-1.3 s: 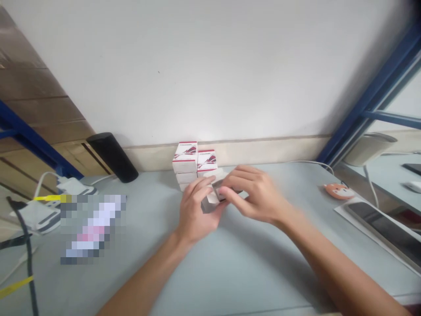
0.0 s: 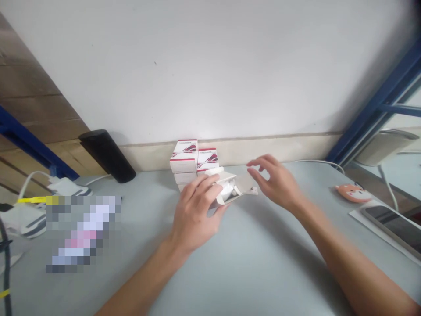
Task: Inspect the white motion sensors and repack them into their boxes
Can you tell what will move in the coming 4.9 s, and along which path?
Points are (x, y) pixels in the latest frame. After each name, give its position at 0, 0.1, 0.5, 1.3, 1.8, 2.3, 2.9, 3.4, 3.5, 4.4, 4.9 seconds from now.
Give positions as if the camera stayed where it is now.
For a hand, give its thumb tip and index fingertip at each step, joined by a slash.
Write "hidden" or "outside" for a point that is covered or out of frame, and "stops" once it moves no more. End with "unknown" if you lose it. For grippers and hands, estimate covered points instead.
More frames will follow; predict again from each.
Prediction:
white and red detector box: (227, 190) (231, 189) (220, 187) (223, 186) (225, 190) (225, 194) (229, 190) (256, 164) (258, 166) (243, 169) (243, 169)
white motion sensor: hidden hidden (220, 186) (220, 185) hidden hidden (285, 161) (303, 151) (304, 152) (233, 195) (235, 198)
clear plastic bag: hidden hidden (220, 186) (220, 185) hidden hidden (287, 160) (303, 151) (304, 152) (236, 187) (239, 177)
small white ball-joint mount: hidden hidden hidden (259, 171) hidden hidden (265, 183) stops
left hand: (223, 201)/(225, 190) (223, 202)/(227, 193) (220, 196)/(216, 185) (220, 196)/(214, 180) (222, 199)/(227, 187) (221, 204)/(228, 187) (222, 202)/(228, 180) (246, 173)/(255, 154) (245, 172)/(254, 154) (223, 191)/(232, 191) (225, 194)/(238, 199)
right hand: (252, 173)/(248, 172) (252, 175)/(246, 180) (238, 195)/(230, 192) (257, 171)/(256, 172) (238, 181)/(234, 180) (235, 180)/(232, 183) (301, 154)/(302, 151) (308, 156)/(307, 149) (307, 155)/(306, 150) (244, 173)/(246, 178) (259, 150)/(257, 151)

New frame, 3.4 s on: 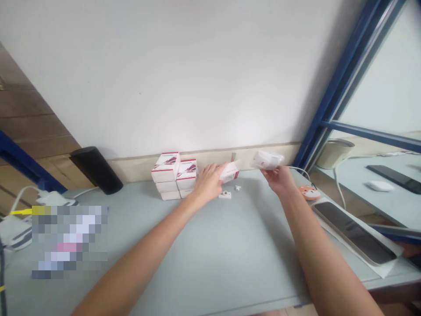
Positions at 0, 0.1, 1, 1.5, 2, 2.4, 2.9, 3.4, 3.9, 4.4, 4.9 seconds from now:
white and red detector box: (228, 173) (231, 174) (216, 178) stops
white motion sensor: (266, 161) (267, 161) (202, 200) (206, 203) (195, 208) (197, 209) (198, 215) (202, 223) (206, 226) (205, 223) (204, 220)
clear plastic bag: (267, 161) (268, 161) (207, 193) (204, 185) (213, 174) (219, 169) stops
left hand: (220, 181)/(228, 165) (220, 181)/(228, 165) (195, 197)/(205, 197) (197, 199)/(210, 203) (192, 196)/(206, 202) (189, 202)/(208, 202) (190, 209)/(206, 216) (196, 215)/(210, 225) (200, 216)/(214, 227) (198, 212)/(215, 225) (196, 211)/(213, 224)
right hand: (270, 164)/(270, 159) (269, 164)/(269, 159) (209, 181)/(213, 185) (214, 163)/(216, 164) unknown

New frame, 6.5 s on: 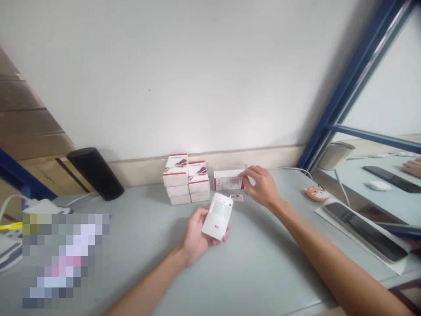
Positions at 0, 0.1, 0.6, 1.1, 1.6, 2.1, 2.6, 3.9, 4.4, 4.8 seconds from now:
white motion sensor: (218, 216) (219, 218) (217, 216) (213, 209) (215, 213) (216, 211) (217, 214) (217, 206) (220, 203) (221, 203)
clear plastic bag: (232, 170) (232, 170) (241, 168) (236, 177) (235, 179) (233, 180) (234, 182) (228, 175) (232, 180) (226, 183)
left hand: (212, 212)/(225, 215) (213, 212)/(225, 216) (211, 211)/(226, 215) (207, 207)/(220, 207) (208, 209)/(223, 211) (206, 205)/(214, 194) (208, 207)/(215, 193) (208, 200)/(213, 196) (208, 202)/(211, 193) (214, 207)/(217, 196)
right hand: (245, 179)/(238, 179) (244, 170)/(239, 168) (258, 162)/(255, 161) (255, 170)/(253, 169) (255, 170)/(253, 169) (253, 172)/(250, 173) (254, 171)/(253, 171) (227, 197)/(225, 201) (228, 202)/(228, 202) (226, 208)/(225, 206)

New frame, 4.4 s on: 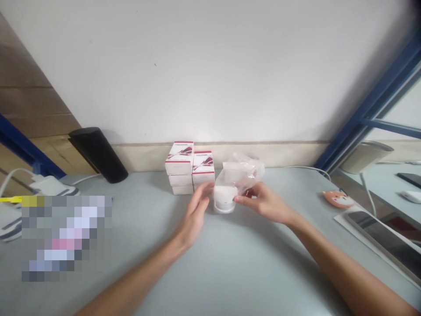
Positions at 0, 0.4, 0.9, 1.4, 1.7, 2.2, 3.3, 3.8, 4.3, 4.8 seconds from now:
white motion sensor: (225, 198) (225, 198) (226, 198) (228, 200) (227, 203) (225, 202) (209, 187) (208, 189) (211, 188) (223, 194)
clear plastic bag: (241, 174) (233, 177) (227, 190) (228, 197) (227, 199) (226, 199) (219, 190) (215, 191) (218, 189) (225, 194)
left hand: (212, 196)/(215, 186) (218, 202)/(222, 190) (223, 208)/(223, 191) (226, 216)/(227, 200) (227, 212)/(226, 199) (228, 217)/(223, 200) (211, 190)/(210, 175) (213, 192)/(212, 178) (209, 187)/(206, 171) (224, 211)/(217, 189)
right hand: (234, 198)/(234, 198) (232, 204)/(230, 201) (232, 219)/(227, 208) (228, 221)/(224, 211) (228, 223)/(224, 213) (229, 222)/(223, 212) (239, 187)/(238, 191) (230, 196)/(226, 190) (236, 191)/(234, 185) (244, 193)/(239, 187)

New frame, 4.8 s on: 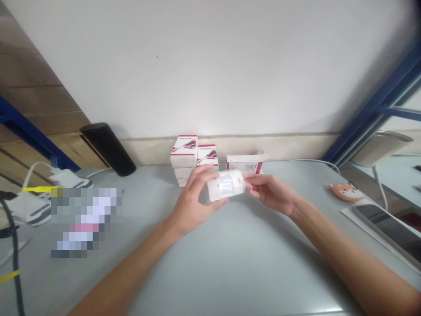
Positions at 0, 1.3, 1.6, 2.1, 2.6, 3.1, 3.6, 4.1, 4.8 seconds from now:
white and red detector box: (245, 164) (245, 164) (245, 164) (245, 164) (245, 164) (249, 164) (253, 165) (244, 175) (222, 200)
white motion sensor: (226, 185) (222, 183) (218, 183) (210, 200) (212, 192) (254, 156) (274, 147) (264, 142) (223, 192)
clear plastic bag: (228, 185) (224, 183) (221, 182) (212, 200) (213, 193) (255, 156) (275, 145) (265, 139) (223, 192)
left hand: (226, 200)/(219, 180) (216, 183)/(223, 189) (206, 183)/(211, 192) (209, 190)/(211, 203) (208, 184)/(213, 189) (254, 139)/(269, 157) (249, 167)/(250, 155) (243, 178)/(233, 157) (231, 216)/(219, 179)
right hand: (247, 184)/(241, 178) (244, 180)/(246, 186) (245, 178)/(243, 182) (239, 199)/(228, 203) (225, 207)/(222, 194) (258, 163)/(254, 151) (279, 153)/(277, 153) (271, 156)/(260, 154) (238, 206)/(236, 173)

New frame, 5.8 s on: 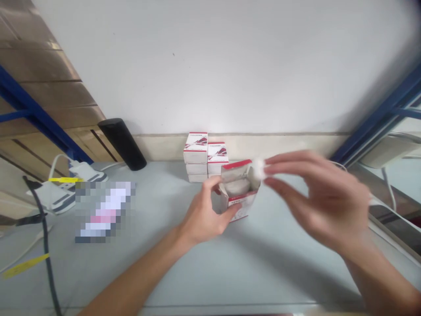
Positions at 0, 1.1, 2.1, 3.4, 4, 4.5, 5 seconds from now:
white and red detector box: (238, 194) (236, 194) (236, 191) (239, 199) (229, 187) (243, 145) (217, 137)
white mounting bracket plate: (259, 169) (232, 185) (232, 186) hidden hidden hidden hidden
small white ball-joint mount: (269, 178) (269, 178) (247, 176) hidden hidden hidden hidden
left hand: (234, 208)/(224, 182) (232, 205)/(223, 185) (234, 206)/(225, 188) (232, 204)/(224, 181) (218, 189)/(213, 178) (179, 163)/(179, 154) (180, 161)/(183, 153)
right hand: (275, 179)/(267, 173) (278, 162)/(269, 161) (257, 186)/(251, 182) (251, 188)/(252, 177) (235, 205)/(237, 171) (252, 164)/(261, 141) (228, 159)/(214, 148)

